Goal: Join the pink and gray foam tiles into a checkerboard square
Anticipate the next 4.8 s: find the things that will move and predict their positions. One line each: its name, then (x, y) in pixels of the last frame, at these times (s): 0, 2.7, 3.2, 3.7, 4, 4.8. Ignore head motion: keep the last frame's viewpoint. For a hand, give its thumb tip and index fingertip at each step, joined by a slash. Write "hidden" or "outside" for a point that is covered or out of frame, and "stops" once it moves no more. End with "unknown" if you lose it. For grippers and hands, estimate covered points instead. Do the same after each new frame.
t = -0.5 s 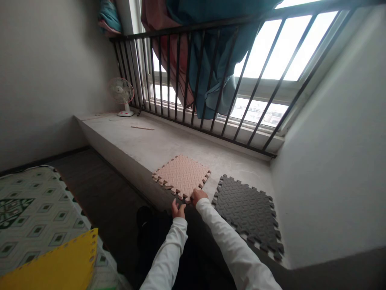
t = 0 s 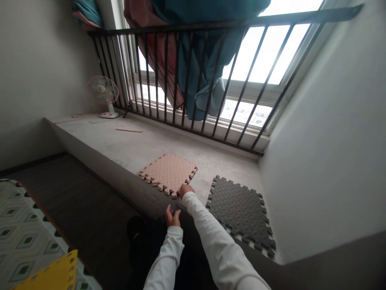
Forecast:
gray foam tile: (240, 212) (176, 168) (174, 172) stops
right hand: (181, 195)/(181, 188) (176, 181)/(176, 180) (178, 193)/(183, 191) unknown

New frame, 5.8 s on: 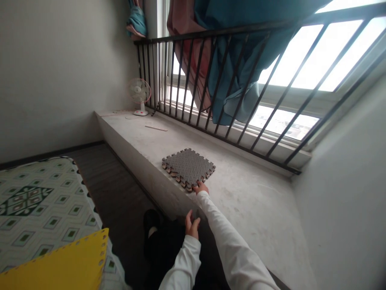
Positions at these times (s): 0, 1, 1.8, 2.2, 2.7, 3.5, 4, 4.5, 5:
gray foam tile: (189, 166) hidden (265, 226) (268, 227) (278, 238) (282, 236) stops
pink foam tile: (189, 169) (189, 169) (189, 169) (189, 169) (189, 169) (189, 167) (193, 169) (237, 207) (222, 194)

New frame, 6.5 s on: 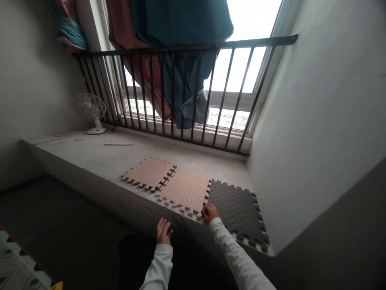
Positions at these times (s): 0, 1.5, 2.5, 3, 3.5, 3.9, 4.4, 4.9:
pink foam tile: (149, 172) (149, 172) (149, 172) (149, 172) (149, 172) (152, 166) (220, 187) (229, 183)
left hand: (167, 222)/(163, 217) (168, 221)/(165, 216) (173, 219)/(170, 215) (173, 218)/(171, 214) (168, 219)/(166, 216) (166, 221)/(165, 218) (168, 218)/(168, 215) (170, 218)/(170, 214)
right hand: (204, 210)/(202, 211) (203, 205)/(202, 199) (205, 188)/(208, 183) (206, 185)/(210, 180) (163, 190)/(162, 185) (160, 183)/(159, 179) (236, 195)/(233, 192) (222, 205)/(227, 200)

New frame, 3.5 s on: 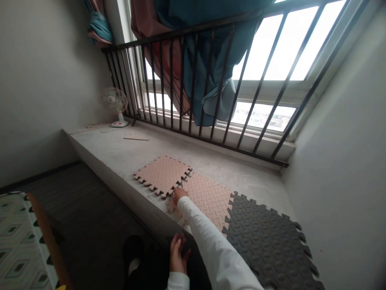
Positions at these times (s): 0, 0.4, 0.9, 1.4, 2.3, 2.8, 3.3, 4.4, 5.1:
pink foam tile: (163, 174) (164, 172) (250, 212) (260, 205) (259, 188) stops
right hand: (175, 198)/(175, 191) (172, 189)/(172, 184) (273, 226)/(268, 218) (248, 232)/(255, 225) (258, 211)/(268, 206) (259, 209)/(266, 206) (267, 212)/(276, 210) (234, 199)/(239, 194) (243, 201)/(248, 196)

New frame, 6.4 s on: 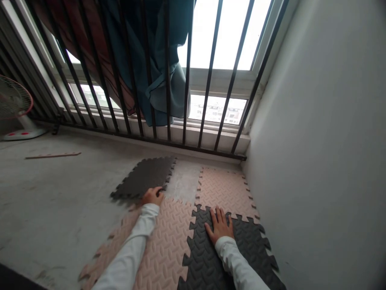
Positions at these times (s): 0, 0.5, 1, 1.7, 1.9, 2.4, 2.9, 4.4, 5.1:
gray foam tile: (147, 178) (171, 177) (172, 178) (172, 181) (172, 180) (173, 178) (175, 180) stops
left hand: (159, 194)/(160, 189) (185, 196)/(187, 194) (190, 194)/(190, 191) (192, 200)/(193, 196) (190, 201)/(192, 197) (190, 197)/(191, 193) (195, 201)/(196, 199) (188, 206)/(187, 197) (160, 198)/(158, 193)

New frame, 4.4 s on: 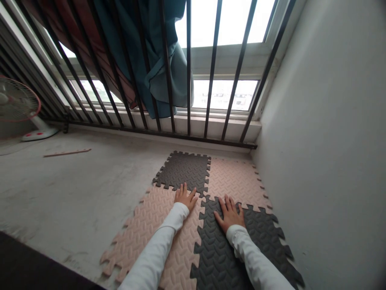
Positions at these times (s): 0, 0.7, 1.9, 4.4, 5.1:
left hand: (197, 197)/(195, 188) (168, 190)/(166, 185) (182, 209)/(172, 194) (178, 218)/(175, 202) outside/(163, 271)

